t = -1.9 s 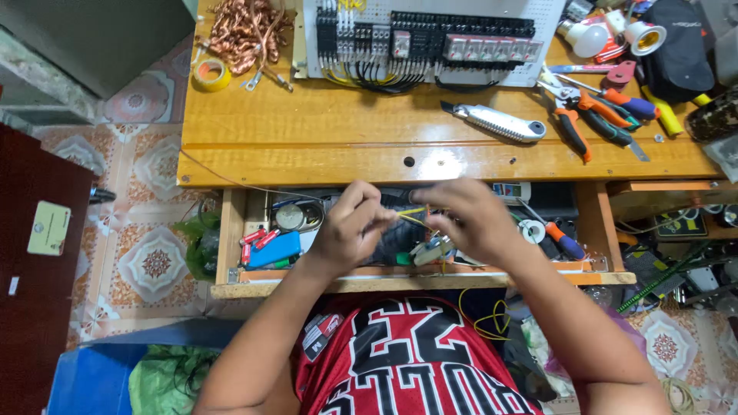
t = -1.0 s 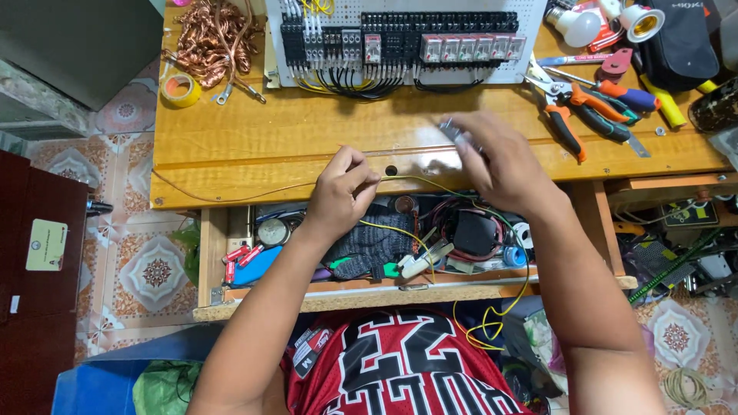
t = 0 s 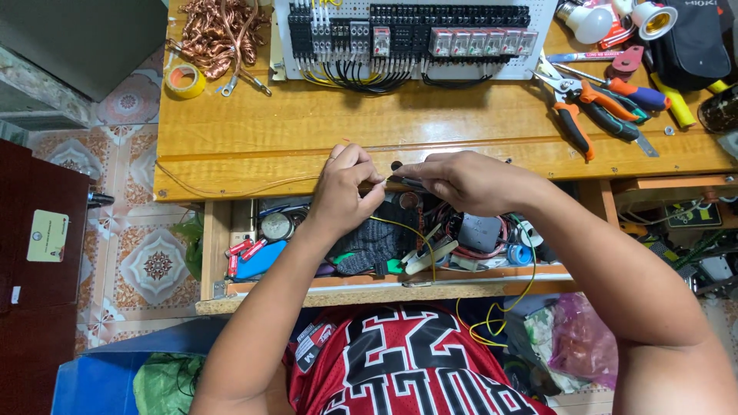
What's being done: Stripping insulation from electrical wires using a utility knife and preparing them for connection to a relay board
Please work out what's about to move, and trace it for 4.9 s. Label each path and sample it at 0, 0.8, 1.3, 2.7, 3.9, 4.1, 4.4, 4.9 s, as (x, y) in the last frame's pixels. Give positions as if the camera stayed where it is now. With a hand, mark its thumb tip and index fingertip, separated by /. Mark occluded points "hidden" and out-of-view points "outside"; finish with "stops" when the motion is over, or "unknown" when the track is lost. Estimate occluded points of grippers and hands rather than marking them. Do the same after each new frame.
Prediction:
white utility knife: (413, 182) (408, 182) (409, 180) (486, 136) stops
yellow wire with exposed copper core: (398, 224) (396, 224) (399, 227) (396, 227) (403, 227) (427, 211) (436, 229) (459, 236)
left hand: (383, 183)/(377, 183) (382, 185)/(375, 183) (382, 186)/(375, 184) (374, 174)/(375, 173) (394, 215)/(394, 218) (396, 207)/(396, 203) (414, 217)/(413, 197) (420, 235)/(414, 222)
right hand: (431, 182)/(402, 173) (428, 183)/(397, 176) (439, 186)/(399, 177) (428, 183)/(429, 180) (415, 223)/(418, 235) (461, 233)/(475, 241) (476, 234)/(480, 239) (506, 236)/(501, 234)

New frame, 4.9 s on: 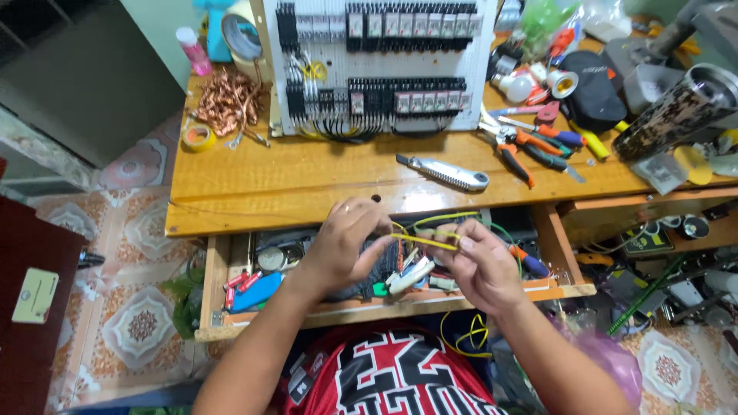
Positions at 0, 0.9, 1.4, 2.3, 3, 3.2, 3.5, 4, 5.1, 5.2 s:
yellow wire with exposed copper core: (424, 241) (439, 230) (430, 206) (410, 205) (429, 197) (440, 211) (442, 213) (423, 219) (396, 224) (389, 222)
left hand: (392, 240)/(387, 231) (409, 227)/(410, 227) (399, 192)/(401, 186) (404, 189)/(405, 185) (412, 206)/(411, 203) (412, 219)/(411, 213) (412, 217)/(409, 215) (410, 208)/(411, 203) (195, 215)/(196, 213) (176, 209)/(175, 207)
right hand: (463, 239)/(459, 240) (458, 235)/(461, 257) (448, 215)/(446, 214) (456, 186)/(457, 175) (409, 202)/(412, 209) (423, 220)/(425, 229) (428, 224)/(435, 233) (433, 235)/(427, 220) (433, 218)/(430, 218) (425, 215)/(421, 216)

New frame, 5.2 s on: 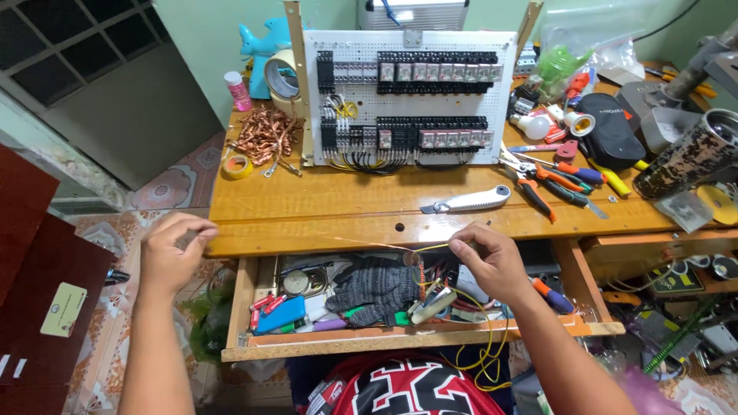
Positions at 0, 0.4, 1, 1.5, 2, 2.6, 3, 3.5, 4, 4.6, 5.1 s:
yellow wire with exposed copper core: (415, 250) (411, 232) (395, 243) (390, 240) (392, 240) (393, 248) (391, 250) (393, 251) (390, 252) (393, 243) (395, 241)
left hand: (215, 230)/(214, 228) (216, 214)/(213, 211) (208, 211)/(198, 207) (212, 219)/(212, 216) (198, 235)/(201, 240) (204, 220)/(193, 223) (206, 223)/(202, 220) (204, 228)/(201, 220) (207, 220)/(202, 219) (203, 231)/(197, 223) (206, 227)/(201, 218)
right hand: (451, 244)/(447, 245) (446, 215)/(442, 217) (436, 233)/(431, 227) (432, 233)/(428, 229) (436, 230)/(432, 228) (432, 236)/(430, 233) (432, 237)/(428, 234) (432, 237)/(429, 234) (433, 237)/(429, 234) (438, 231)/(433, 229) (442, 228)/(438, 226)

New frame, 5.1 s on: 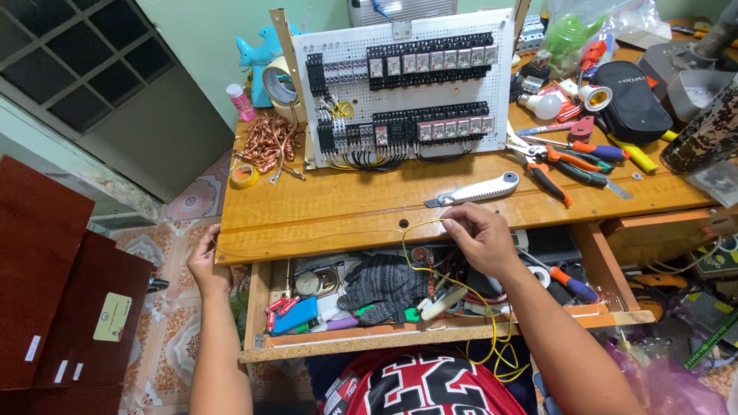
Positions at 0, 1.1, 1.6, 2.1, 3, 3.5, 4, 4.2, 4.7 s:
yellow wire with exposed copper core: (404, 236) (405, 228) (406, 229) (407, 228) (409, 233) (409, 231) (413, 234) (404, 276) (369, 297)
left hand: (224, 234)/(219, 226) (211, 242)/(217, 241) (216, 225)/(217, 225) (213, 226)/(210, 223) (209, 226)/(208, 226) (218, 225)/(214, 223) stops
right hand: (445, 222)/(441, 220) (450, 217)/(448, 217) (448, 219)/(445, 217) (448, 216)/(446, 216) (449, 217)/(446, 217) (451, 216)/(447, 215) (449, 215)/(446, 213) (420, 248)/(415, 231) (233, 238)/(219, 220)

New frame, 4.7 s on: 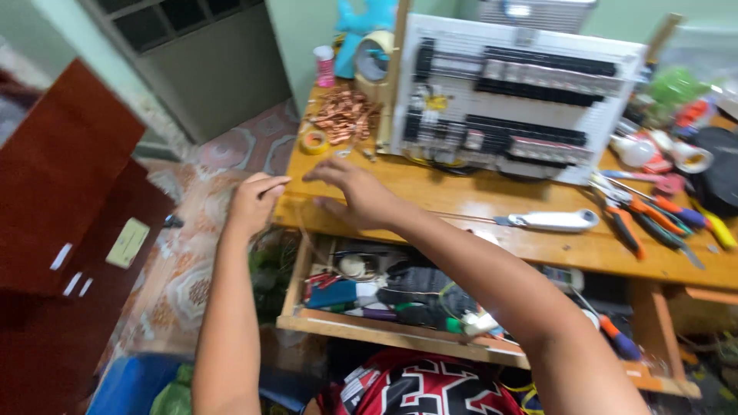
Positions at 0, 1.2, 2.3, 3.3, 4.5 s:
yellow wire with exposed copper core: (415, 293) (333, 235) (333, 238) (334, 236) (324, 229)
left hand: (283, 185)/(289, 179) (264, 199)/(262, 188) (269, 198)/(276, 196) (284, 195)/(284, 188) (263, 192)/(266, 193)
right hand: (315, 202)/(306, 180) (290, 169)/(292, 173) (289, 167)/(292, 170) (285, 165)/(289, 170) (268, 160)/(271, 163)

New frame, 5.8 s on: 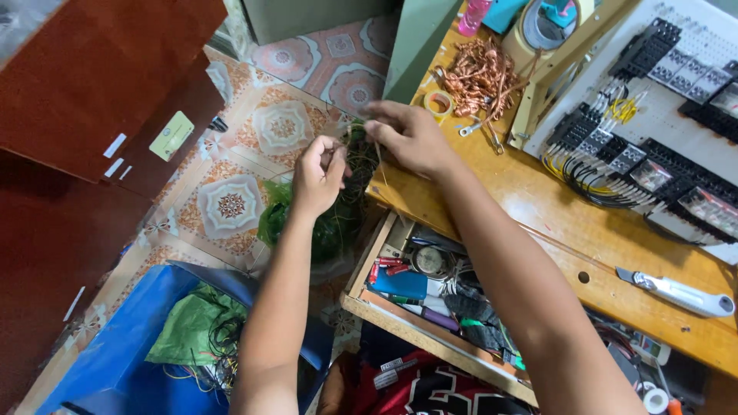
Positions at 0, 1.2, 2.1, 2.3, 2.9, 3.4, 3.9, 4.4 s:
yellow wire with exposed copper core: (383, 176) (626, 358) (588, 335) (595, 342) (585, 338) (578, 335) (584, 339) (575, 334)
left hand: (341, 152)/(344, 154) (716, 277)/(707, 284) (637, 232)/(636, 231) (660, 279)/(652, 267) (653, 278)/(646, 277) (689, 294)/(665, 290) (674, 277)/(660, 275) (683, 290)/(667, 289)
right hand: (368, 127)/(359, 112) (732, 300)/(716, 295) (643, 292)/(648, 270) (673, 298)/(718, 270) (691, 290)/(682, 289) (659, 277)/(660, 295) (661, 294)/(690, 277) (655, 274)/(646, 289)

